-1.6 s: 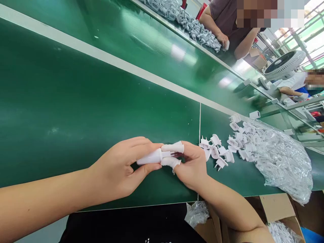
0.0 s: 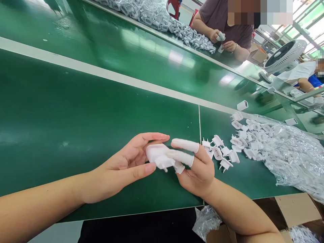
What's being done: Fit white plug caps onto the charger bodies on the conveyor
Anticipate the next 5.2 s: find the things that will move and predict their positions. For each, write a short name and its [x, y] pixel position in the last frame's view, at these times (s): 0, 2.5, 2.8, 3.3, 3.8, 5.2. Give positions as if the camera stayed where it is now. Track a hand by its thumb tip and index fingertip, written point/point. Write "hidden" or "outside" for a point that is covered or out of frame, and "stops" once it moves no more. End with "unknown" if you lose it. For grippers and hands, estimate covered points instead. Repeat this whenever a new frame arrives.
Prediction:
white charger with plug cap: [159, 156] [143, 60] [124, 54] stops
white charger body: [242, 105] [242, 105] [242, 105] [212, 115] [174, 149] [168, 155]
white two-pin plug cap: hidden [216, 135] [212, 128] [220, 117] [181, 142] [175, 153]
left hand: [154, 159]/[165, 139] [174, 56]/[160, 72] [204, 96]/[192, 77] [201, 115]/[191, 106] [172, 149]/[170, 141] [173, 159]/[177, 156]
right hand: [173, 158]/[165, 153] [223, 140]/[215, 132] [218, 134]/[212, 126] [219, 115]/[218, 114] [179, 145]/[179, 137] [176, 153]/[168, 154]

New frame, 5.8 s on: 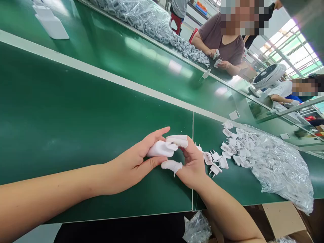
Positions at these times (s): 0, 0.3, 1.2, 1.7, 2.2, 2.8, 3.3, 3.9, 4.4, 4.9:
white charger body: [157, 150] [160, 155] [157, 156] [158, 157] [153, 156] [155, 159] [154, 164] [162, 133] [142, 40] [135, 48]
white two-pin plug cap: [169, 148] [167, 155] [163, 157] [161, 156] [158, 156] [159, 163] [155, 177] [167, 123] [145, 29] [135, 34]
white two-pin plug cap: hidden hidden hidden hidden hidden hidden hidden hidden [190, 138] [199, 130]
left hand: [162, 156]/[169, 131] [156, 155]/[175, 143] [159, 155]/[174, 151] [167, 167]/[172, 155] [173, 174]/[168, 157] [161, 161]/[170, 160] [152, 183]/[169, 150] [164, 131]/[155, 125] [149, 54]/[143, 50] [173, 86]/[168, 76]
right hand: [160, 159]/[167, 141] [162, 161]/[166, 149] [161, 159]/[167, 154] [164, 161]/[169, 153] [164, 159]/[164, 148] [161, 164]/[162, 156] [166, 169]/[166, 159] [188, 152]/[187, 134] [196, 147]/[188, 139] [196, 129]/[196, 121]

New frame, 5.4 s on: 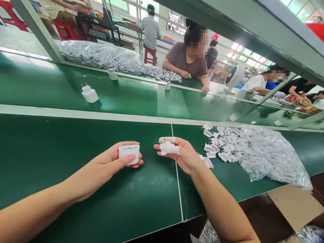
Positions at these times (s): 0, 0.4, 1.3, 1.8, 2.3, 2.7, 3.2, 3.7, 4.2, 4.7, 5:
white charger body: [129, 154] [129, 168] [122, 170] [123, 171] [125, 176] [121, 172] [118, 167] [116, 170] [116, 174] [119, 168] [122, 173]
white two-pin plug cap: [165, 147] [139, 159] [136, 167] [137, 168] [140, 172] [136, 165] [134, 166] [133, 170] [131, 173] [128, 157] [129, 159]
left hand: [139, 149]/[139, 145] [142, 171]/[143, 164] [137, 175]/[144, 169] [137, 176]/[144, 170] [136, 179]/[143, 179] [138, 176]/[143, 172] [131, 173]/[143, 165] [122, 171]/[140, 162] [123, 169]/[143, 158] [125, 162]/[144, 161] [127, 163]/[147, 163]
right hand: [160, 149]/[161, 139] [143, 163]/[149, 151] [143, 169]/[137, 164] [143, 170]/[135, 168] [143, 173]/[138, 174] [136, 176]/[137, 161] [138, 174]/[137, 164] [139, 176]/[134, 167] [133, 182]/[133, 173] [130, 183]/[137, 159] [141, 176]/[129, 163]

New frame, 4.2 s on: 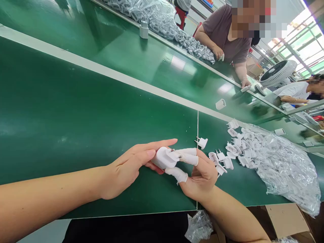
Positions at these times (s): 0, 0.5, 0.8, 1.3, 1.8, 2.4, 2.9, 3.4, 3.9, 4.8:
white charger body: [163, 158] [165, 152] [166, 157] [170, 162] [169, 164] [171, 106] [156, 59] [148, 58] stops
white two-pin plug cap: [170, 157] [169, 140] [170, 141] [174, 144] [174, 147] [165, 98] [156, 50] [146, 45] stops
white charger body: [220, 104] [220, 104] [220, 104] [220, 104] [220, 104] [220, 104] [220, 104] [205, 83] [168, 146] [164, 155]
white two-pin plug cap: hidden hidden hidden hidden hidden [202, 143] [197, 130] [202, 133] [178, 144] [173, 153]
left hand: [156, 148]/[176, 143] [161, 143]/[174, 145] [165, 145]/[177, 148] [165, 149]/[180, 155] [166, 151]/[182, 157] [158, 107]/[153, 99] [157, 66]/[144, 61] [179, 83]/[173, 81] [168, 150]/[171, 140] [164, 159]/[176, 145]
right hand: [168, 166]/[174, 159] [163, 166]/[177, 144] [171, 160]/[172, 147] [174, 165]/[176, 155] [174, 167]/[176, 158] [192, 142]/[198, 131] [194, 132]/[192, 122] [204, 131]/[197, 126] [179, 148]/[180, 142] [174, 153]/[169, 153]

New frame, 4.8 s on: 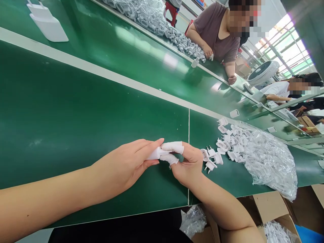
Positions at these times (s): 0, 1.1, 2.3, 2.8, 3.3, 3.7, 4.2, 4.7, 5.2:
white charger body: [153, 154] [148, 167] [160, 155] [145, 99] [134, 57] [134, 57] hidden hidden hidden
white two-pin plug cap: [163, 152] [156, 171] [156, 151] [139, 99] [121, 44] hidden hidden hidden hidden
white charger body: [234, 113] [234, 113] [234, 113] [234, 113] [234, 113] [230, 101] [178, 149] [153, 143] [150, 149]
white two-pin plug cap: hidden hidden hidden hidden hidden [230, 130] [217, 148] [175, 145] [166, 149]
left hand: [153, 159]/[166, 143] [150, 144]/[161, 164] [157, 152]/[161, 142] unknown
right hand: [164, 152]/[159, 152] [143, 176]/[154, 169] [161, 152]/[162, 144] [211, 135]/[214, 127] [207, 133]/[207, 125] [202, 123]/[205, 116] [186, 141]/[182, 127] [168, 148]/[173, 137] [163, 153]/[163, 149]

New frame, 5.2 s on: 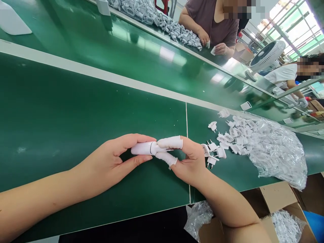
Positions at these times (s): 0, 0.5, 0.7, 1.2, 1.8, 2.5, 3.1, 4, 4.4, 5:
white charger body: [142, 148] [144, 154] [145, 157] [146, 151] [146, 153] [145, 154] [137, 61] [120, 43] stops
white two-pin plug cap: [156, 148] [156, 153] [156, 154] [160, 150] [156, 152] [153, 154] [132, 52] [112, 26] stops
white charger body: [246, 106] [246, 106] [246, 106] [246, 106] [246, 106] [246, 106] [246, 106] [217, 90] [216, 114] [146, 148]
white two-pin plug cap: hidden hidden hidden hidden hidden hidden [203, 126] [207, 114] [204, 112] [162, 141]
left hand: [152, 154]/[154, 145] [149, 158]/[158, 148] [148, 160]/[162, 148] [156, 155]/[160, 145] [149, 159]/[158, 147] [148, 156]/[152, 146] [132, 65]/[122, 60] [207, 92]/[203, 87] [187, 106]/[180, 106] [156, 151]/[154, 138]
right hand: [157, 152]/[156, 149] [160, 152]/[155, 157] [159, 154]/[155, 159] [155, 157]/[163, 132] [154, 159]/[160, 148] [154, 154]/[152, 147] [205, 130]/[201, 119] [206, 111]/[209, 104] [206, 113]/[204, 107] [161, 146]/[160, 135]

